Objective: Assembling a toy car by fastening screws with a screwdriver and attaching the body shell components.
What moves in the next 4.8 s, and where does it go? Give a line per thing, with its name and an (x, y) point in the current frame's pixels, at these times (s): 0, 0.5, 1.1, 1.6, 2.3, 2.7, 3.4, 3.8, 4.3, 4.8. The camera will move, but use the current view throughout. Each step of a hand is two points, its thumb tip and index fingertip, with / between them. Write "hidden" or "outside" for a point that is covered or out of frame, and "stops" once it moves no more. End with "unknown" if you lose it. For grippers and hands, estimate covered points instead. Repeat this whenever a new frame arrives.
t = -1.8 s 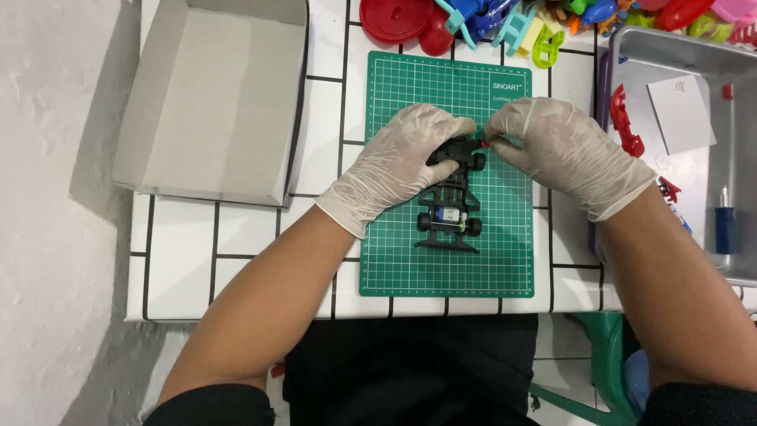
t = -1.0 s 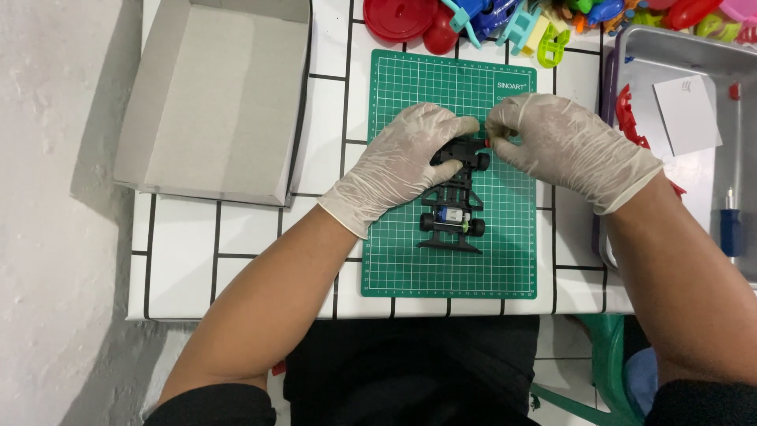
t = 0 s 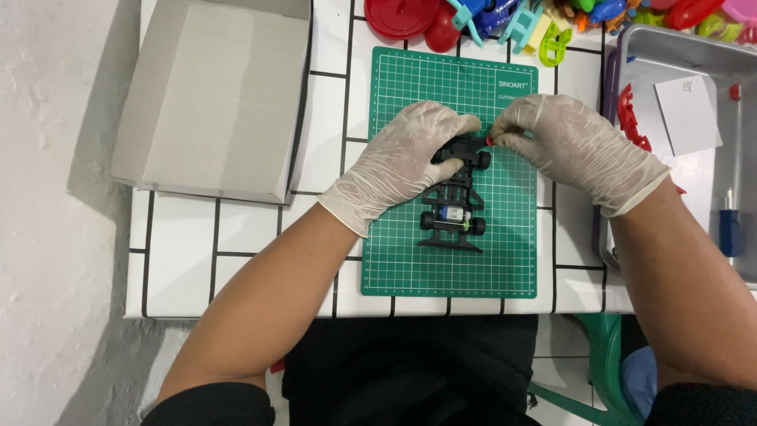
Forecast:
right hand: (498, 140)/(495, 137) (494, 137)/(500, 139) (489, 132)/(503, 135) (490, 136)/(508, 137) (509, 136)/(505, 124) (494, 140)/(497, 129) (490, 136)/(498, 127) (511, 140)/(509, 124) (494, 137)/(497, 130) (490, 135)/(503, 139)

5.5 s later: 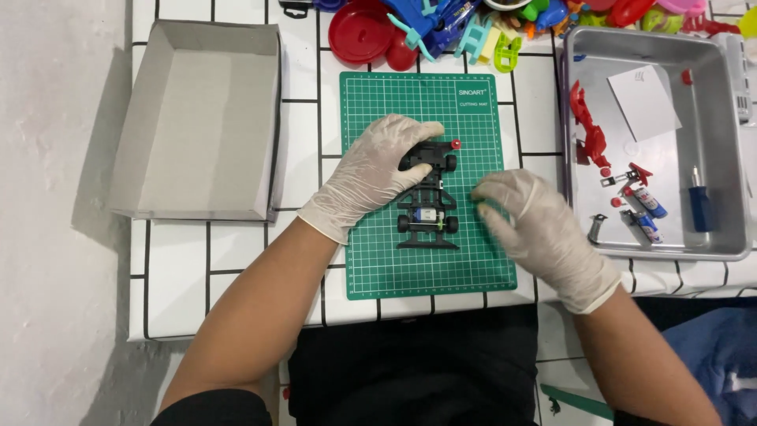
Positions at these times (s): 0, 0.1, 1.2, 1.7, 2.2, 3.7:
red plastic guide roller: (606, 172) (606, 172) (602, 169) (591, 157) (422, 148) (395, 143)
left hand: (432, 168)/(440, 132) (433, 169)/(440, 133) (390, 144)/(394, 132) (390, 151)/(392, 138) (389, 148)/(389, 143) (386, 144)/(384, 141)
right hand: (484, 206)/(476, 193) (473, 227)/(470, 211) (609, 175)/(609, 174) (585, 163)/(594, 145) (421, 159)/(416, 138) (396, 150)/(386, 136)

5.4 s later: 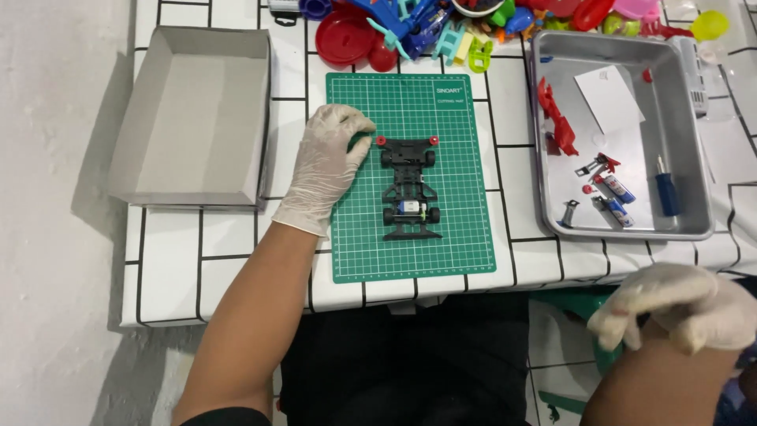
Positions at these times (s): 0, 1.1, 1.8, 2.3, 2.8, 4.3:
small silver screw: hidden hidden (597, 189) (593, 183) (457, 258) (434, 258)
right hand: (669, 335)/(611, 297) (610, 199)/(605, 188) (599, 189)/(600, 192) (593, 188)/(594, 185) (466, 258)/(461, 254) (435, 261)/(431, 257)

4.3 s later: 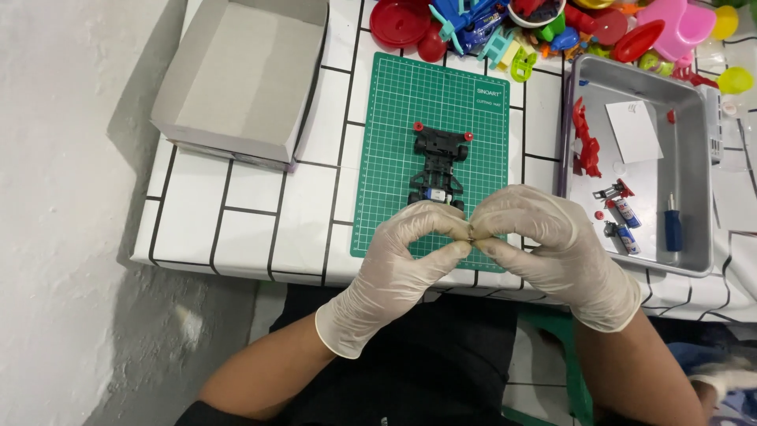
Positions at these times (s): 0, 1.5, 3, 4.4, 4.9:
small silver screw: (471, 237) (409, 123) hidden hidden hidden
left hand: (476, 247)/(472, 240) (439, 230)/(427, 166) stops
right hand: (471, 240)/(470, 235) (416, 128)/(407, 125) (420, 129)/(428, 126) (417, 124)/(419, 119) (418, 125)/(426, 118)

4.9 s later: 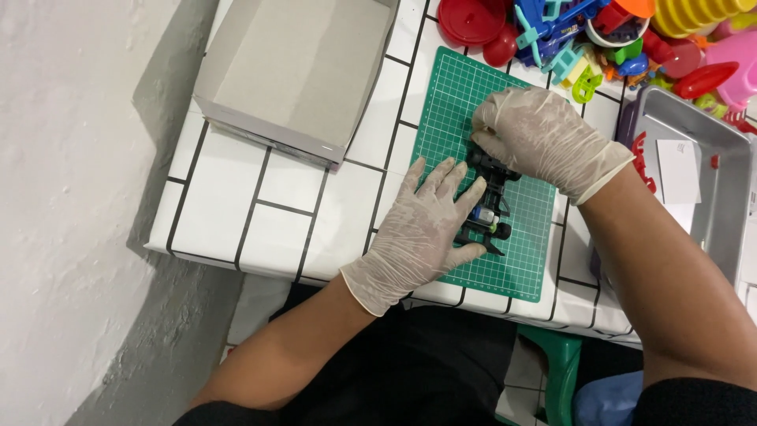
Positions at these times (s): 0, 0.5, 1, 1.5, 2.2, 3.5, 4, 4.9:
red plastic guide roller: hidden hidden hidden (651, 257) (646, 254) (518, 254) (515, 252) (509, 253)
left hand: (487, 252)/(481, 180) (486, 252)/(483, 182) (484, 255)/(496, 181) (490, 254)/(495, 189) (503, 255)/(505, 189) (484, 253)/(502, 190) stops
right hand: (477, 136)/(484, 128) (527, 130)/(523, 117) (651, 247)/(661, 280) (685, 312)/(672, 331) (650, 257)/(641, 249) (511, 258)/(519, 244) (511, 257)/(516, 243) (525, 280)/(538, 263)

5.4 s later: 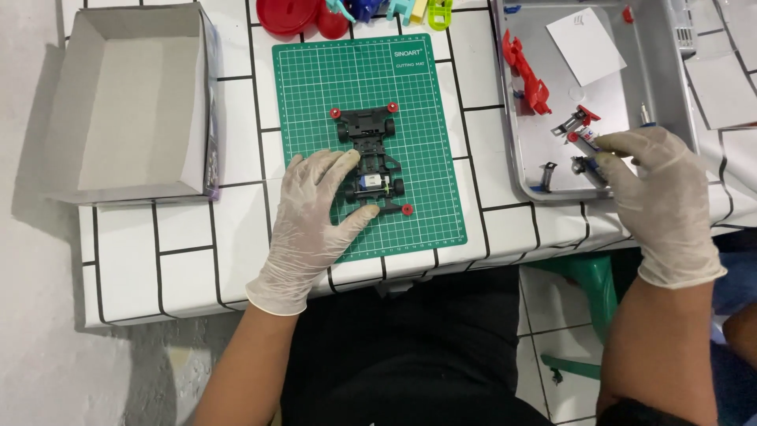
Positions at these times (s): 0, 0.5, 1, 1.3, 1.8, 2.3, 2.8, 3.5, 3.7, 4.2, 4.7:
small silver screw: hidden hidden hidden (560, 145) (451, 203) (411, 210) (409, 209) (402, 211) (402, 211) (402, 210) (419, 208)
left hand: (378, 207)/(356, 156) (376, 204)/(356, 156) (375, 204)/(353, 156) (377, 206)/(355, 158) (384, 224)/(360, 160) stops
right hand: (602, 157)/(596, 143) (581, 143)/(573, 139) (572, 141)/(572, 140) (561, 147)/(562, 142) (455, 202)/(456, 199) (413, 208)/(412, 201) (413, 206)/(413, 203) (404, 203)/(404, 205) (403, 203)/(407, 206) (401, 202)/(416, 205) (423, 208)/(419, 198)

